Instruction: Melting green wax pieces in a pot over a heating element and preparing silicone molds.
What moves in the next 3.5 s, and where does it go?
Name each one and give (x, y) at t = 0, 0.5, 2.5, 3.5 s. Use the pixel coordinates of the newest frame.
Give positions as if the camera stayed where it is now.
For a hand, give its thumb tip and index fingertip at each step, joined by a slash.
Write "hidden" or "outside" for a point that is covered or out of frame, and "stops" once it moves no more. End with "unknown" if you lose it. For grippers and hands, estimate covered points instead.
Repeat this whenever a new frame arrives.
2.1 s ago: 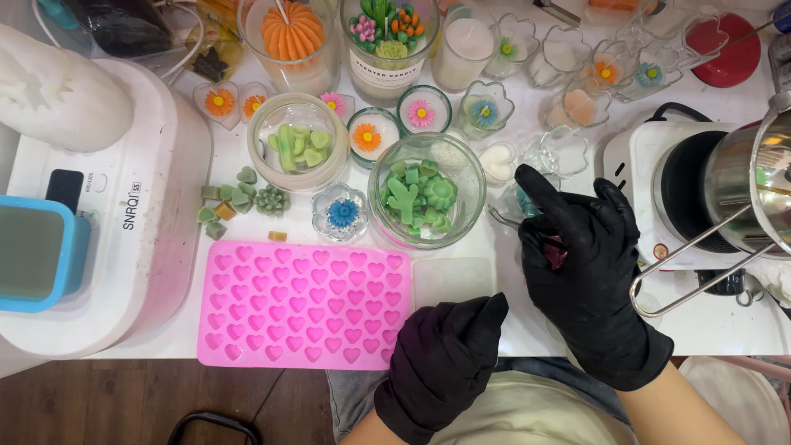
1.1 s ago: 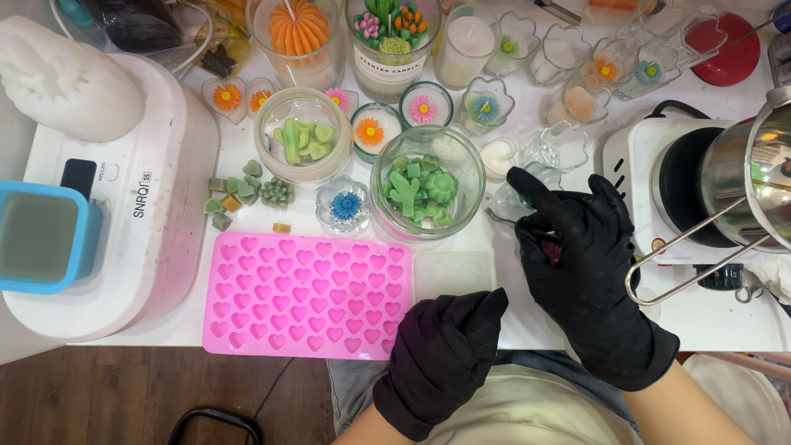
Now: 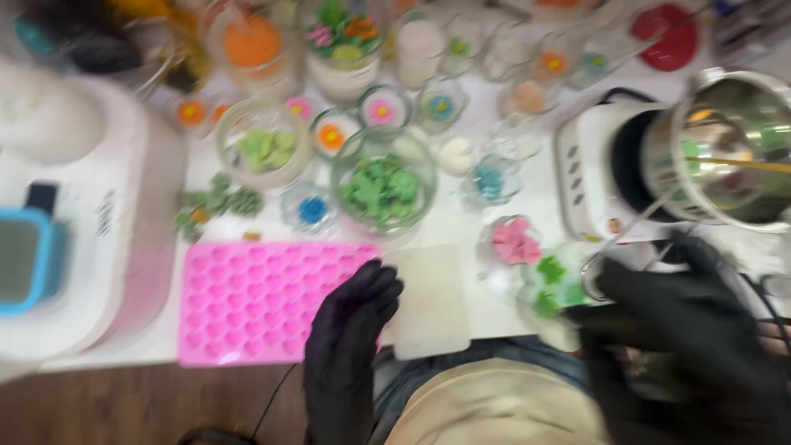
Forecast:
curved metal tweezers: (653, 253) outside hidden (517, 233)
left hand: (367, 312)/(370, 274) (363, 332)/(374, 307) (391, 335)/(405, 313) (426, 344)/(432, 324)
right hand: (590, 326)/(592, 270) outside unknown

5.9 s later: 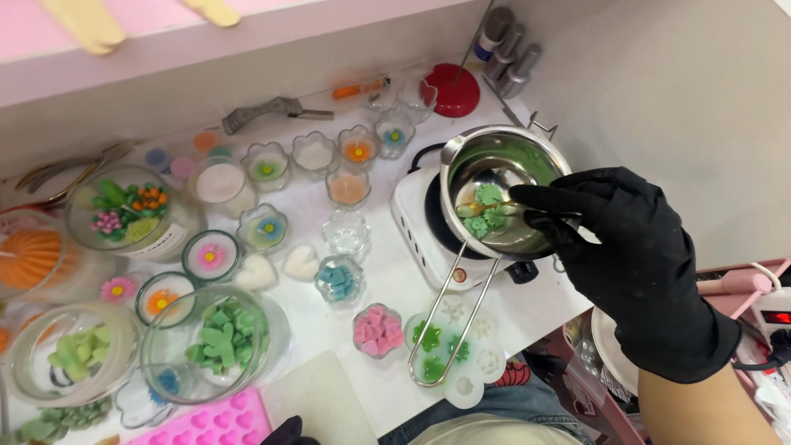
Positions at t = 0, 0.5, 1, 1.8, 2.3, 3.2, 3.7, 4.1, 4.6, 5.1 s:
long gold stirring spoon: (522, 209) (539, 197) (510, 175) stops
curved metal tweezers: (562, 219) (592, 183) (615, 246) hidden hidden (548, 251) (534, 274) (521, 296) (502, 329) (497, 331)
right hand: (547, 212)/(543, 190) (584, 197)/(582, 158) (611, 247)/(605, 216) (529, 266)/(539, 250) (542, 261)/(554, 238) (561, 255)/(564, 248) unknown

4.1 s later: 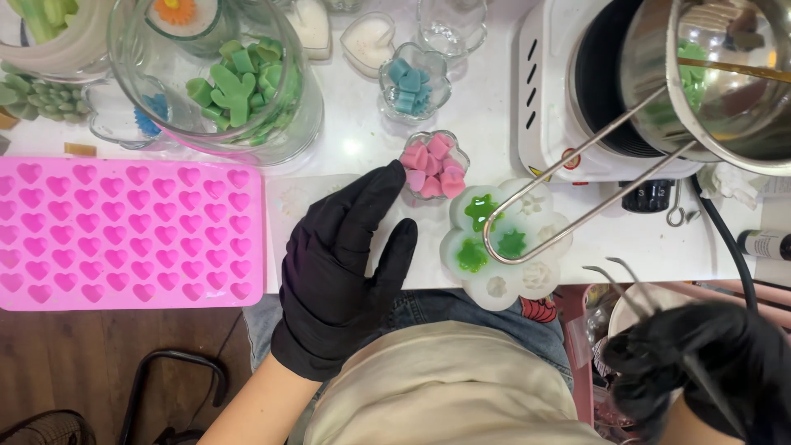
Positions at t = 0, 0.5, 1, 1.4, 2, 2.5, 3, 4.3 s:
long gold stirring spoon: (742, 70) (742, 70) (742, 70) (742, 70) (742, 70) (742, 70) outside outside
curved metal tweezers: (651, 253) (613, 277) (597, 275) (624, 279) (729, 231) (725, 219) stops
left hand: (404, 228)/(394, 170) (402, 232)/(396, 179) (401, 230)/(395, 179) (401, 230)/(397, 180) (403, 230)/(404, 200) (402, 231)/(397, 203) (391, 228)/(387, 197) (392, 228)/(386, 198)

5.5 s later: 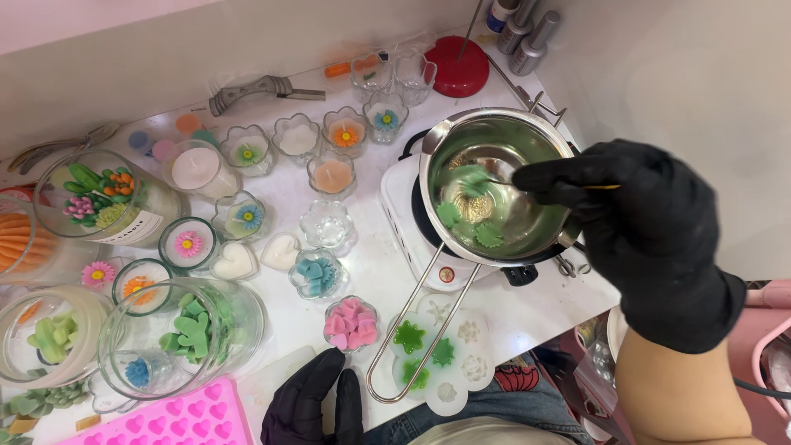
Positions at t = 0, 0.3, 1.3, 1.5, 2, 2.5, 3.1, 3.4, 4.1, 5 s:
long gold stirring spoon: (544, 184) (550, 186) (566, 194) (537, 188) (540, 186) (533, 201) (538, 216) (538, 216) (538, 216) (570, 176)
right hand: (554, 192)/(565, 181) (574, 193)/(574, 184) (580, 186)/(579, 180) (568, 202)/(575, 185) (584, 193)/(573, 182) (561, 207)/(549, 194) (544, 294)/(549, 270) (527, 282)/(522, 274) (557, 272)/(591, 193) (590, 174)/(595, 163)

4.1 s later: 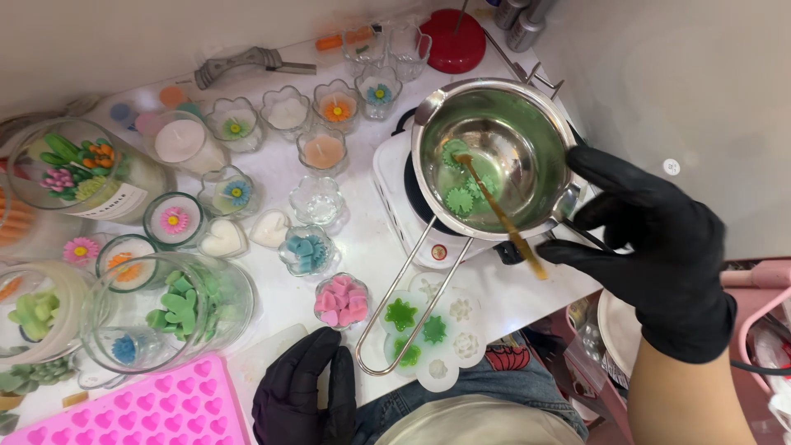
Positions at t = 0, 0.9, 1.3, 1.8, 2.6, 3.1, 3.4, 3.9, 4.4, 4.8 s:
long gold stirring spoon: (501, 215) (561, 149) (555, 158) (599, 150) (581, 162) (548, 167) (539, 177) (536, 186) (554, 167) (541, 181)
right hand: (552, 248)/(587, 165) (588, 142)/(593, 131) (578, 158)/(584, 142) (642, 126)/(640, 128) (609, 151)/(622, 141) (575, 166)/(593, 154) (558, 188)/(580, 173) (556, 195)/(566, 182) (579, 161)/(593, 162) (560, 184)/(572, 169)

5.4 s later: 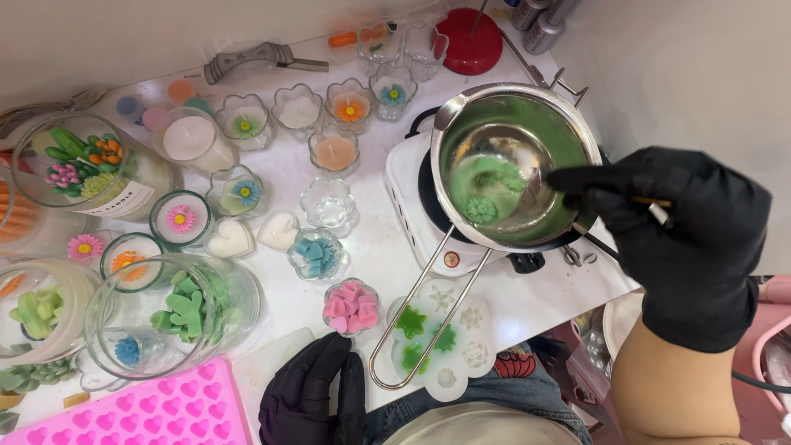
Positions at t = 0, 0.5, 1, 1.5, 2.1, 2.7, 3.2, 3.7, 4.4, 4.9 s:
long gold stirring spoon: (575, 188) (622, 177) (584, 191) (535, 219) (510, 215) stops
curved metal tweezers: (569, 253) (569, 253) (569, 253) (569, 253) (569, 253) hidden hidden (545, 410) (512, 368) (481, 355)
left hand: (352, 367)/(341, 345) (352, 366)/(341, 345) (354, 367)/(342, 346) (350, 365)/(335, 346) (355, 362)/(342, 343) (358, 362)/(344, 345) (354, 358)/(342, 342) (428, 440)/(427, 423) (349, 391)/(356, 372) (346, 372)/(344, 349)
right hand: (593, 187)/(605, 179) (662, 146)/(634, 146) (633, 174)/(611, 160) (594, 235)/(589, 186) (642, 232)/(653, 217) (553, 238)/(564, 220) unknown

